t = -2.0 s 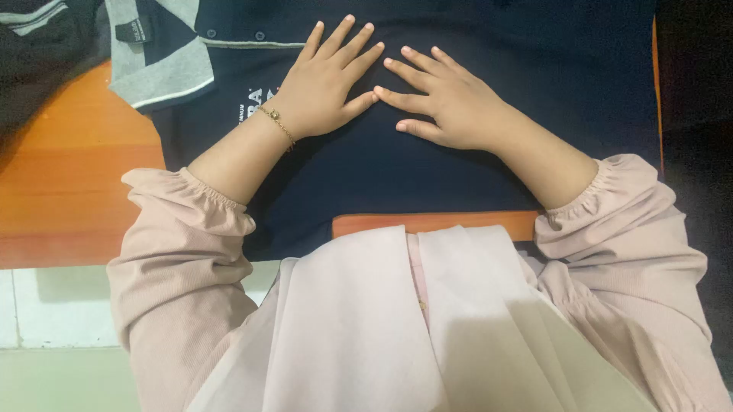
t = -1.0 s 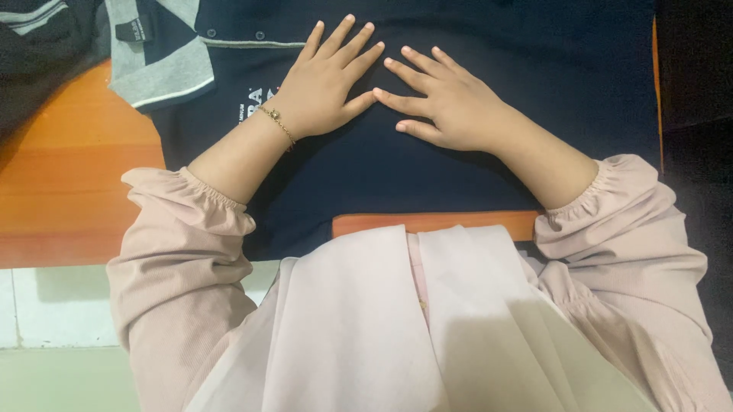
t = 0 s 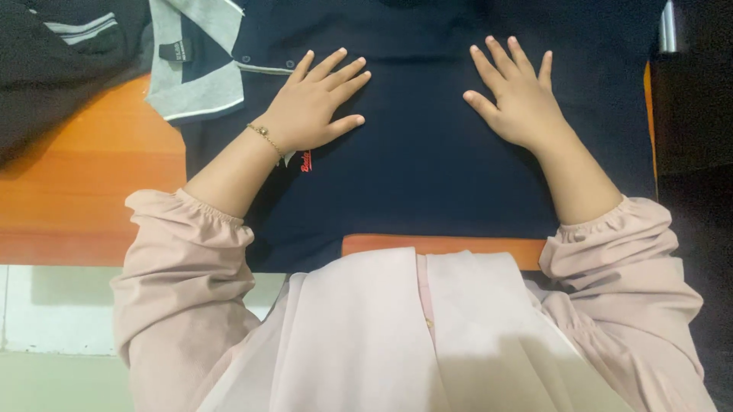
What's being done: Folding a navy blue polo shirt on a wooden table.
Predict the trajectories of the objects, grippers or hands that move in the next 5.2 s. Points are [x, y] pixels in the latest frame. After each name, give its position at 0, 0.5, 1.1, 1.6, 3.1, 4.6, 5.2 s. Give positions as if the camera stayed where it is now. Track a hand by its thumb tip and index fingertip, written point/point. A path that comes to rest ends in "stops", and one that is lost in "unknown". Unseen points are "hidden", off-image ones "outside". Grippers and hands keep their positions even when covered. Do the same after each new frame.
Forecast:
left hand: [359, 122]/[366, 75] [360, 123]/[365, 76] [358, 123]/[366, 75] [359, 121]/[366, 75] [362, 113]/[365, 64] [362, 112]/[365, 65] [316, 67]/[325, 49]
right hand: [467, 96]/[474, 51] [463, 96]/[472, 52] [458, 100]/[460, 57] [466, 81]/[474, 42] [446, 119]/[442, 77] [465, 86]/[477, 44] [446, 124]/[442, 80]

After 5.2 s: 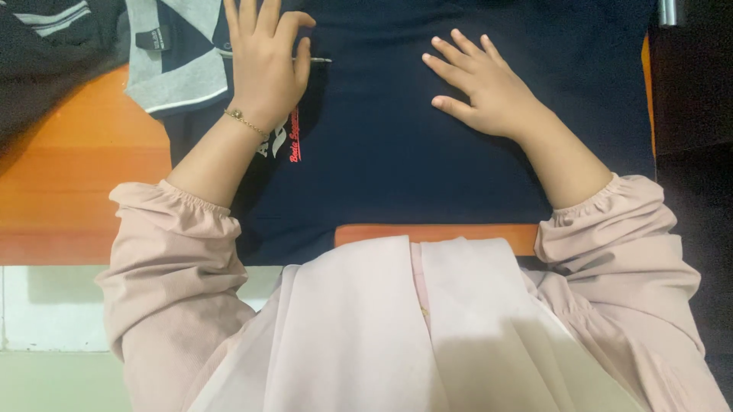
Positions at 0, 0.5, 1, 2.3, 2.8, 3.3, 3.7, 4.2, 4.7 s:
navy blue polo shirt: [401, 78] [401, 78] [401, 78] [401, 78] [401, 78] [401, 78] [401, 78] [401, 78] [407, 122]
left hand: [296, 49]/[304, 28] [255, 42]/[260, 31] [263, 55]/[265, 52] [317, 64]/[314, 60] [326, 74]/[326, 33] [327, 75]/[326, 30] [328, 75]/[326, 28] [271, 183]/[254, 127] [205, 257]/[174, 266]
right hand: [434, 103]/[428, 57] [434, 103]/[428, 60] [434, 104]/[428, 59] [433, 104]/[427, 59] [448, 77]/[459, 26] [453, 74]/[468, 17] [516, 47]/outside [558, 182]/[575, 135] [612, 224]/[645, 219]

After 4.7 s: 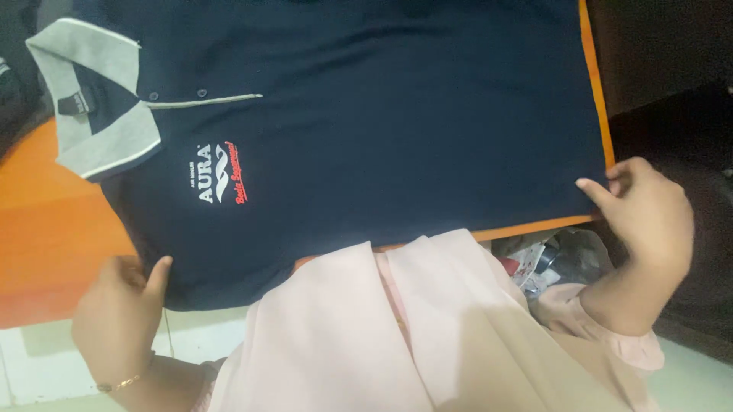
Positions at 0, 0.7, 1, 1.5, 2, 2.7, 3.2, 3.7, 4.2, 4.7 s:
navy blue polo shirt: [349, 101] [327, 50] [330, 40] [332, 43] [333, 59] [309, 78] [308, 88] [318, 83] [311, 86] [314, 89]
left hand: [164, 264]/[131, 277] [40, 60]/[37, 37] [129, 79]/[83, 19] [66, 86]/[58, 98] [64, 130]/[55, 157] [95, 128]/[77, 132] [108, 156]/[79, 158] [117, 163]/[86, 134] [195, 152]/[169, 101] [194, 152]/[173, 99]
right hand: [585, 185]/[616, 177] [667, 70]/[654, 55] [592, 68]/[596, 49] [602, 80]/[615, 69] [621, 71]/[636, 67] [490, 92]/[496, 63] [372, 132]/[362, 105] [259, 112]/[236, 103] [267, 218]/[216, 196] [242, 191]/[226, 179]

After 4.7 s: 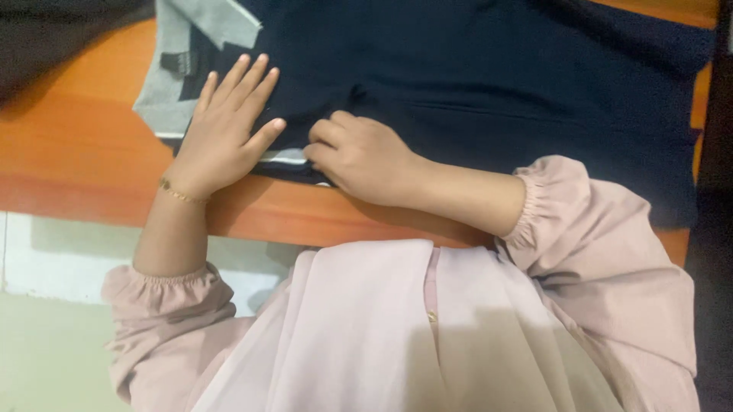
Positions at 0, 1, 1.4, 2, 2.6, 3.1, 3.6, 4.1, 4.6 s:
navy blue polo shirt: [424, 92] [458, 67] stops
left hand: [282, 127]/[274, 73] [322, 179]/[316, 111] [332, 105]/[332, 46] [340, 59]/outside stops
right hand: [321, 173]/[310, 159] [546, 174]/[570, 118] [566, 129]/[569, 77] [591, 29]/outside [618, 16]/outside [613, 24]/outside [565, 50]/outside [619, 22]/outside [562, 51]/[576, 1]

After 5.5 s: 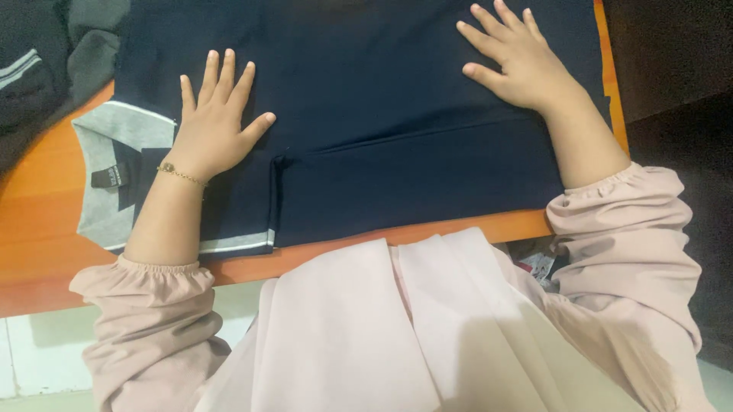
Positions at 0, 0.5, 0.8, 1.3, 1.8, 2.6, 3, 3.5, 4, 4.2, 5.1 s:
right hand: [465, 71]/[462, 24] [501, 30]/outside [467, 61]/[467, 10] [499, 26]/outside [460, 73]/[460, 22] [484, 41]/outside [494, 37]/outside [464, 69]/[464, 18] [482, 51]/outside [458, 82]/[454, 36] [469, 63]/[464, 30]

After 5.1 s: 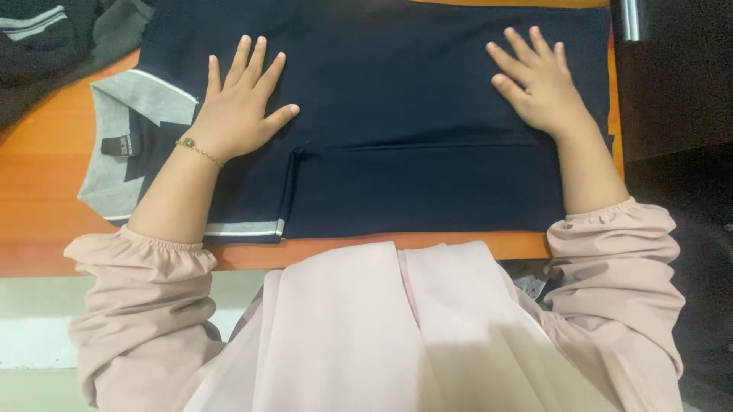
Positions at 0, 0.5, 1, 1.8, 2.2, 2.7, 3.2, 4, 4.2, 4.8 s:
right hand: [494, 78]/[492, 46] [498, 74]/[513, 23] [520, 61]/[530, 24] [520, 64]/[530, 26] [502, 70]/[526, 16] [519, 61]/[528, 25] [479, 92]/[478, 51] [525, 50]/outside [492, 75]/[515, 14] [535, 54]/[567, 16]

